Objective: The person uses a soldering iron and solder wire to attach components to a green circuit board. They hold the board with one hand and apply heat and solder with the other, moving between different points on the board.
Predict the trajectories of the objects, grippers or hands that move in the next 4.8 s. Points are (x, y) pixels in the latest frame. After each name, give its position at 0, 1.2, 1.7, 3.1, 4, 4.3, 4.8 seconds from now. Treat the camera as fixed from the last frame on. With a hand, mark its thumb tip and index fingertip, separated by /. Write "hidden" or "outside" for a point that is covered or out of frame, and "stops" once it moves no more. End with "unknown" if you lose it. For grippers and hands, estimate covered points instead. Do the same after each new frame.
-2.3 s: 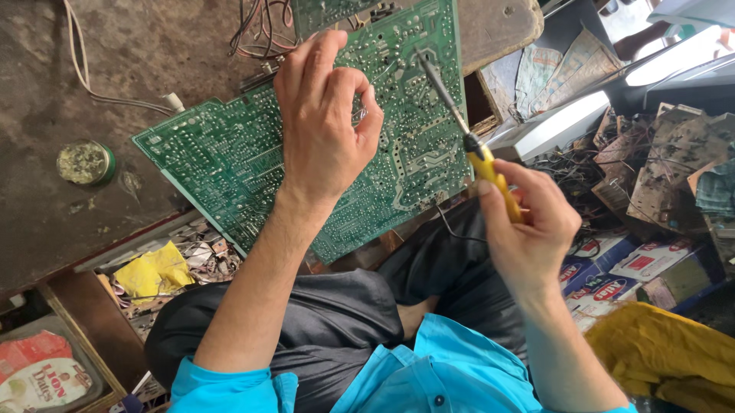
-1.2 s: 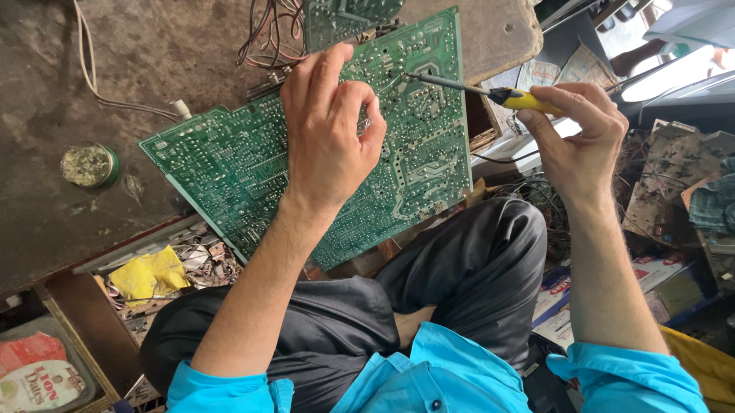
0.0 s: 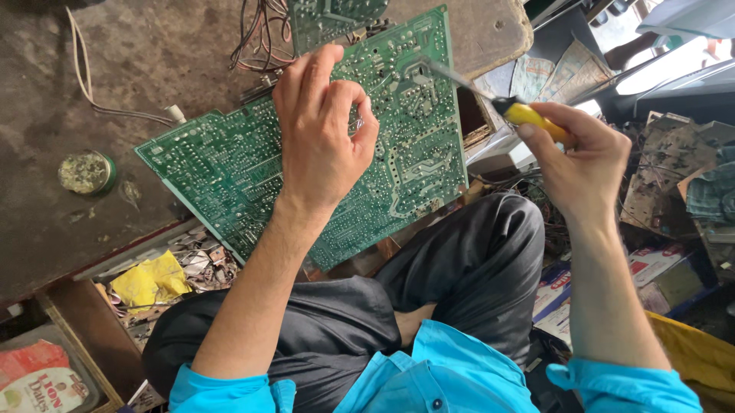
yellow-handled soldering iron: (505, 107) (451, 158) (452, 158) (509, 182) (485, 209) (502, 196) (509, 175)
small coil of solder wire: (357, 120) (358, 117) (359, 120) (386, 256) (411, 275) (419, 281) (420, 263)
left hand: (365, 101)/(355, 97) (366, 99)/(356, 95) (367, 100)/(358, 97) (413, 239)/(406, 235) (438, 292)/(451, 300) (457, 278)/(450, 254) (418, 236)/(436, 229)
right hand: (524, 127)/(535, 106) (463, 189)/(475, 169) (463, 192)/(477, 170) (490, 234)/(490, 198) (458, 269)/(468, 225) (465, 260)/(480, 210) (467, 232)/(487, 188)

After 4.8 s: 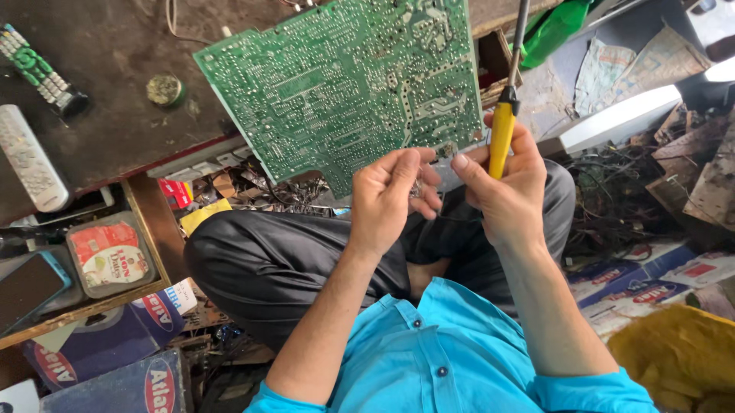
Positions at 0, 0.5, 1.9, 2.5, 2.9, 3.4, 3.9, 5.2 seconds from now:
yellow-handled soldering iron: (508, 101) (506, 101) (549, 84) (579, 54) (540, 69) (520, 86) (502, 96) (519, 105)
small coil of solder wire: (415, 187) (402, 174) (447, 164) (441, 148) (429, 158) hidden hidden (435, 157)
left hand: (411, 156)/(434, 158) (424, 165)/(429, 170) (476, 151)/(469, 141) (481, 142)/(473, 137) (465, 146)/(458, 135) (462, 150)/(457, 139) (446, 164)/(438, 158) (441, 149)/(437, 146)
right hand: (461, 158)/(488, 118) (457, 160)/(485, 119) (492, 143)/(525, 101) (513, 135)/(548, 81) (487, 141)/(515, 91) (478, 152)/(501, 104) (463, 158)/(486, 114) (480, 157)/(504, 120)

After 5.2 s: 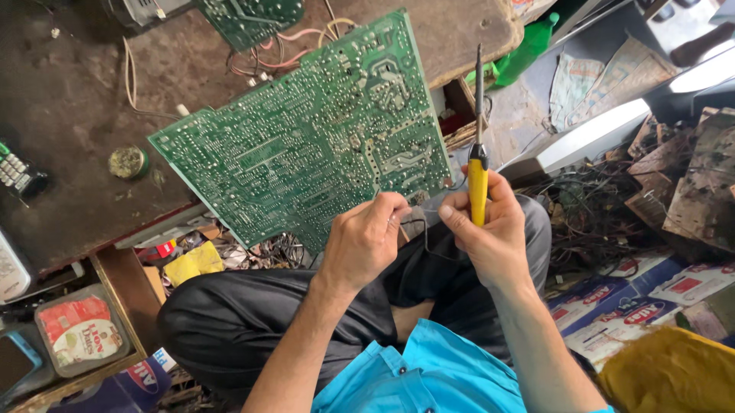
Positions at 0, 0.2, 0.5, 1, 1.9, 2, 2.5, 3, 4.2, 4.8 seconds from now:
yellow-handled soldering iron: (478, 155) (513, 151) (512, 156) (492, 166) (486, 167) (485, 167) (504, 154) (498, 155) (579, 115) (495, 171)
small coil of solder wire: (397, 216) (328, 211) (231, 265) (205, 256) (195, 268) (198, 267) (202, 219) (196, 229) (334, 136) (321, 119)
large green circuit board: (316, 140) (316, 140) (316, 140) (320, 153) (311, 147) (309, 146) (308, 130) (311, 136) (299, 130) (299, 130)
left hand: (403, 207)/(398, 204) (346, 194)/(341, 193) (243, 233)/(233, 234) (216, 229)/(211, 226) (170, 240)/(165, 234) (172, 239)/(165, 232) (177, 194)/(173, 192) (197, 203)/(193, 199) (346, 110)/(336, 110) (335, 95)/(328, 99)
right hand: (444, 209)/(466, 169) (473, 202)/(496, 165) (489, 191)/(496, 168) (471, 196)/(480, 179) (465, 199)/(472, 179) (465, 200)/(472, 180) (478, 190)/(486, 167) (474, 185)/(481, 169) (545, 153)/(582, 133) (495, 196)/(511, 176)

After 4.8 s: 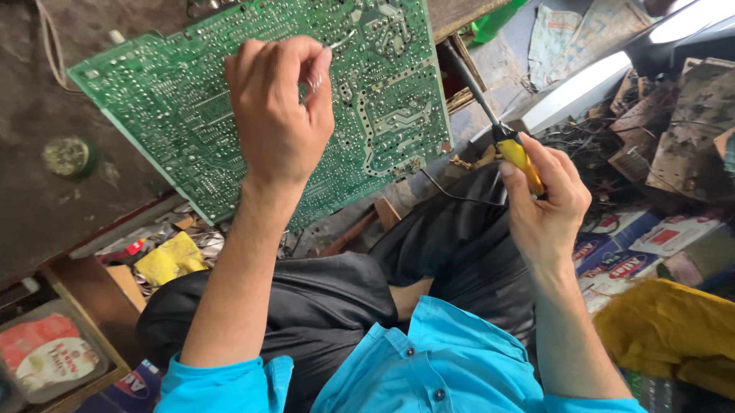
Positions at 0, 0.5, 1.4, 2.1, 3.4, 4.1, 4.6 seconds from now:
yellow-handled soldering iron: (505, 135) (490, 144) (467, 151) (439, 157) (430, 152) (431, 151) (445, 143)
small coil of solder wire: (312, 85) (310, 103) (315, 133) (323, 122) stops
left hand: (326, 54)/(319, 59) (311, 83)/(311, 89) (318, 114)/(311, 113) (328, 99)/(319, 97) (327, 99)/(319, 103) (327, 96)/(320, 96) (327, 96)/(318, 94)
right hand: (506, 163)/(523, 140) (501, 168)/(515, 149) (481, 179)/(495, 152) (451, 186)/(462, 161) (442, 181)/(451, 156) (444, 179)/(451, 154) (458, 171)/(467, 147)

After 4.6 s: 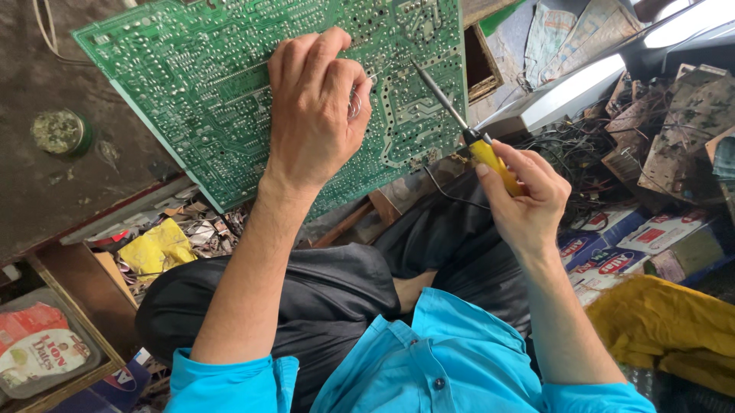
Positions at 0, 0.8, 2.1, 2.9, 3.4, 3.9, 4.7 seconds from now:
yellow-handled soldering iron: (472, 137) (463, 137) (519, 151) (572, 104) (513, 114) (501, 109) (495, 108)
small coil of solder wire: (354, 104) (355, 104) (361, 157) (371, 146) (400, 79) (406, 81) (408, 80)
left hand: (361, 81)/(354, 79) (358, 80)/(351, 86) (383, 134)/(372, 132) (391, 120)/(385, 123) (418, 61)/(409, 55) (415, 65)/(410, 60) (417, 59)/(411, 55)
right hand: (483, 165)/(495, 141) (476, 163)/(484, 138) (524, 179)/(538, 156) (574, 134)/(595, 110) (524, 143)/(539, 117) (515, 137)/(527, 112) (509, 136)/(521, 111)

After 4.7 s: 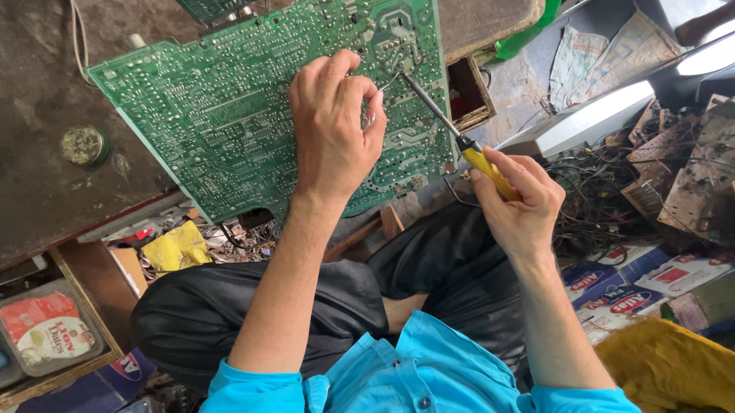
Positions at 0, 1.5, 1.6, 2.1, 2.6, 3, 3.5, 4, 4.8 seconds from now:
yellow-handled soldering iron: (465, 143) (473, 141) (477, 139) (467, 144) (499, 136) (501, 155) (460, 189) (461, 169) (459, 168)
small coil of solder wire: (369, 116) (364, 111) (364, 112) (365, 115) (363, 114) (363, 121) (361, 134) stops
left hand: (379, 96)/(369, 93) (377, 93)/(366, 90) (375, 94)/(366, 90) (375, 95)/(366, 91) (373, 94)/(364, 92) (376, 107)/(367, 102) (377, 120)/(366, 120) (372, 115)/(365, 112) (372, 114)/(365, 114)
right hand: (480, 171)/(490, 148) (486, 170)/(498, 146) (489, 169)/(502, 145) (481, 171)/(490, 148) (504, 165)/(518, 140) (510, 186)/(524, 163) (473, 215)/(482, 195) (472, 196)/(484, 176) (471, 196)/(482, 174)

